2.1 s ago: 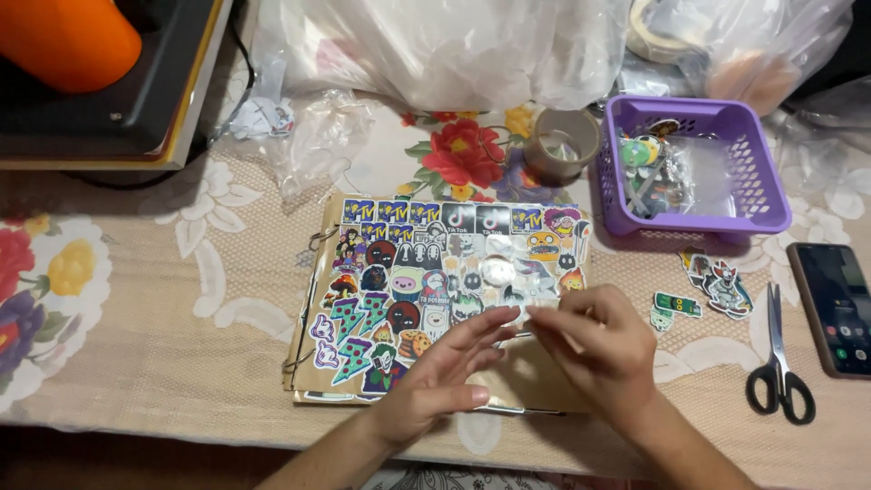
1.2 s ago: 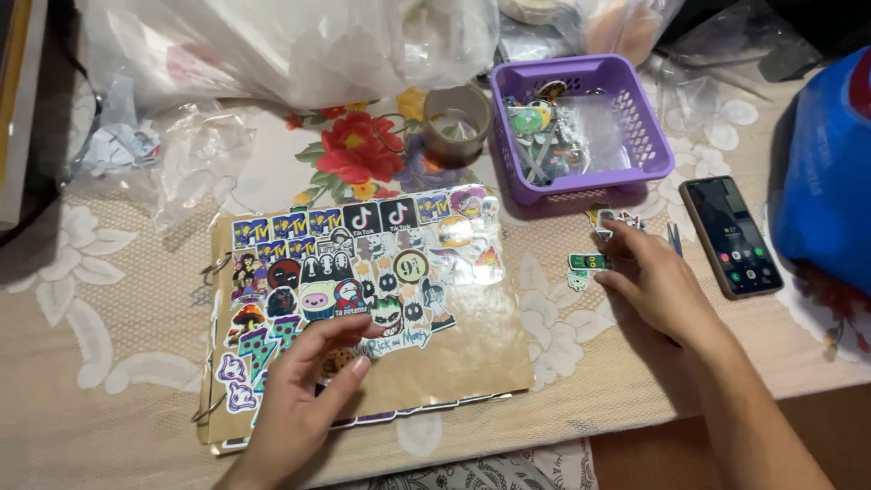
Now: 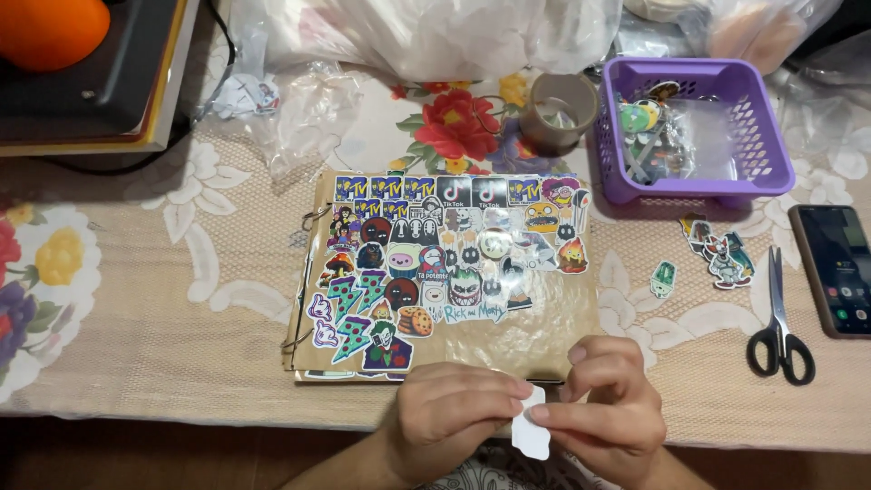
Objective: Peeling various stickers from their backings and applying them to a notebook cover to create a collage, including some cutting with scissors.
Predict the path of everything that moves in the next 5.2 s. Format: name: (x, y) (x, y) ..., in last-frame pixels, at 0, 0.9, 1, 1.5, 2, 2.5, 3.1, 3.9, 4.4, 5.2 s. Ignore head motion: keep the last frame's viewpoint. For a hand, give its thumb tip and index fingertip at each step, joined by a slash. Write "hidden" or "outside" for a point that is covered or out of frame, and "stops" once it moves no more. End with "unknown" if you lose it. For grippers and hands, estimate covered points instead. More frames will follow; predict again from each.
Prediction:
long green sticker: (531, 423) (439, 409) (435, 381) (474, 330) (554, 284) (545, 282) (572, 288) (538, 280) (540, 283) (537, 287)
left hand: (522, 418)/(518, 408) (442, 415)/(444, 404) (444, 389)/(400, 349) (399, 377)/(404, 373) (514, 370)/(527, 289) (513, 367)/(526, 286) (530, 360)/(530, 288) stops
right hand: (542, 425)/(536, 410) (460, 429)/(455, 413) (452, 381)/(450, 378) (496, 321)/(508, 304) (561, 278)/(572, 271) (547, 279)/(559, 271) (573, 282)/(583, 273) (543, 275)/(549, 259) (543, 276)/(553, 249) (540, 280)/(557, 262)

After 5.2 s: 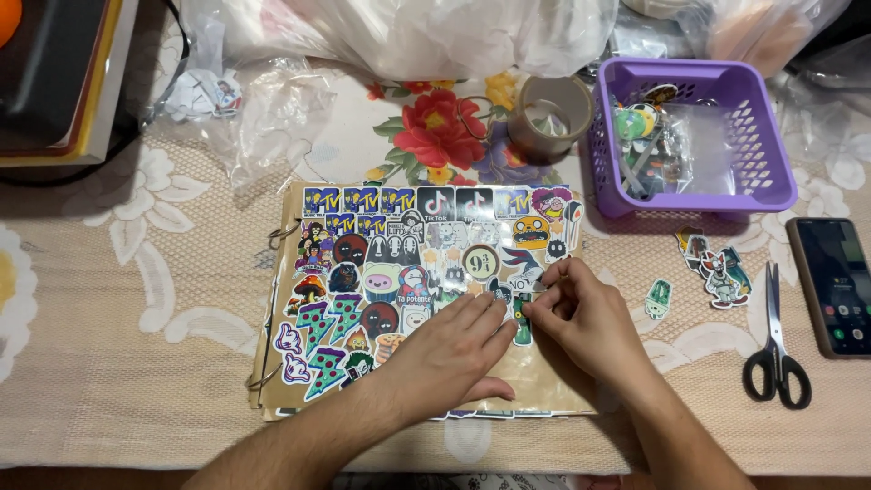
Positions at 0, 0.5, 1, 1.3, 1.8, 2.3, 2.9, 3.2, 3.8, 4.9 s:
roll of clear packing tape: (550, 117) (550, 117) (550, 117) (550, 117) (550, 117) (549, 116) (547, 239) (533, 239) (494, 273) (527, 273)
left hand: (515, 397)/(510, 321) (517, 402)/(512, 320) (516, 401)/(513, 320) (516, 403)/(515, 320) (492, 324)/(505, 290) (490, 242)/(506, 233) (456, 257)/(477, 204) (483, 265)/(495, 231) (479, 261)/(489, 247) (549, 299)/(555, 229)
right hand: (526, 309)/(544, 290) (541, 308)/(537, 289) (536, 344)/(526, 310) (536, 347)/(525, 327) (591, 277)/(587, 260) (539, 143)/(541, 141) (552, 289)/(534, 280) (550, 295)/(537, 279) (502, 324)/(509, 296) (545, 264)/(542, 262)

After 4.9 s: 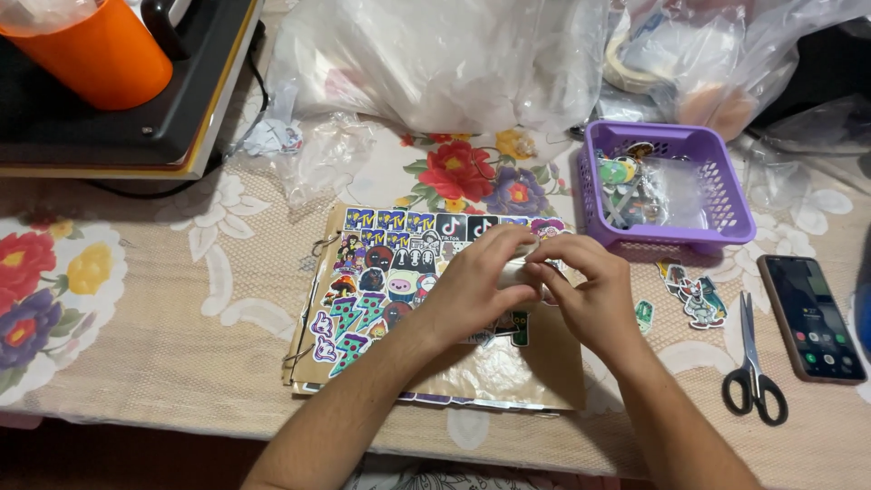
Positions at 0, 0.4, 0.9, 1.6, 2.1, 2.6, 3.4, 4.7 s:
left hand: (535, 295)/(539, 236) (536, 294)/(538, 253) (526, 273)/(526, 247) (522, 236)/(512, 237) (515, 245)/(514, 249) (511, 242)/(516, 248) (517, 252)/(515, 253) (526, 245)/(536, 233)
right hand: (531, 265)/(528, 261) (530, 276)/(527, 277) (545, 263)/(544, 262) (513, 288)/(545, 215) (519, 281)/(557, 204) (548, 244)/(549, 243) (600, 224)/(589, 236) outside

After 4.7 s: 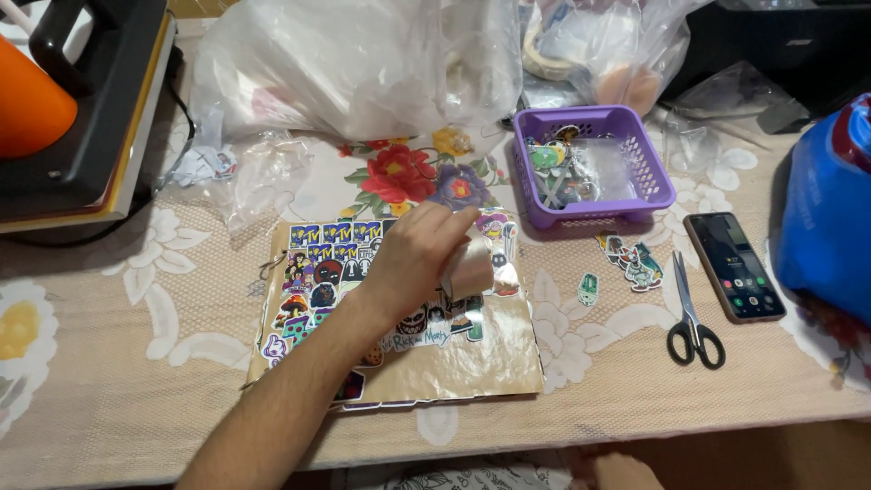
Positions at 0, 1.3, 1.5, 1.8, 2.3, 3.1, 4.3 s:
roll of clear packing tape: (467, 265) (458, 263) (458, 263) (458, 262) (460, 258) (460, 254) (462, 247)
black-handled scissors: (689, 316) (578, 286) (550, 242) (525, 236) (522, 234) (522, 229) (489, 231)
left hand: (463, 234)/(469, 221) (473, 225)/(467, 227) (472, 221)/(465, 222) (471, 214)/(467, 218) (470, 211)/(468, 215) (475, 232)/(496, 157) (482, 206)/(472, 116)
right hand: outside (583, 339)/(587, 291) (558, 293)/(555, 252) (537, 285)/(528, 243) (533, 282)/(535, 249) (534, 258)/(527, 234) (454, 227)/(486, 230)

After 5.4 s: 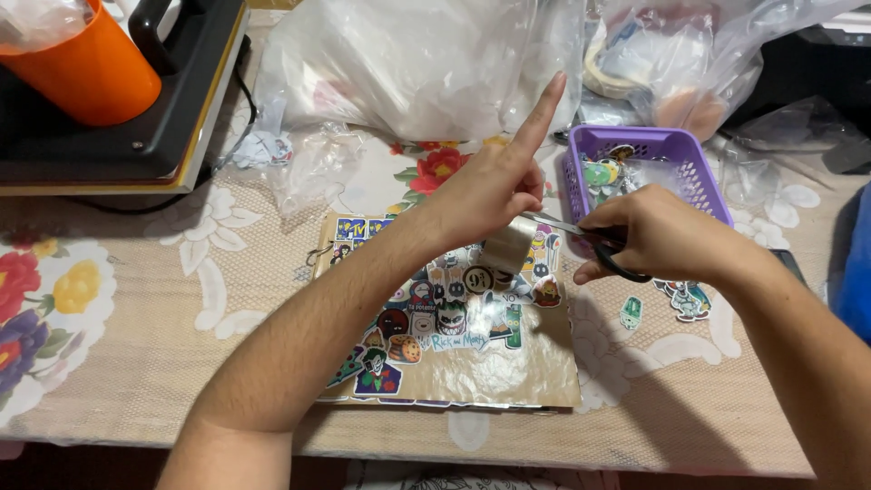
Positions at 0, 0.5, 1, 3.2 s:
black-handled scissors: (578, 231) (583, 233) (587, 227) (611, 305)
left hand: (540, 205)/(562, 82) (546, 200)/(560, 75) (531, 220)/(518, 101) (521, 226)/(477, 120)
right hand: (578, 286)/(614, 254) (586, 281)/(600, 254) (594, 257)/(605, 246) unknown

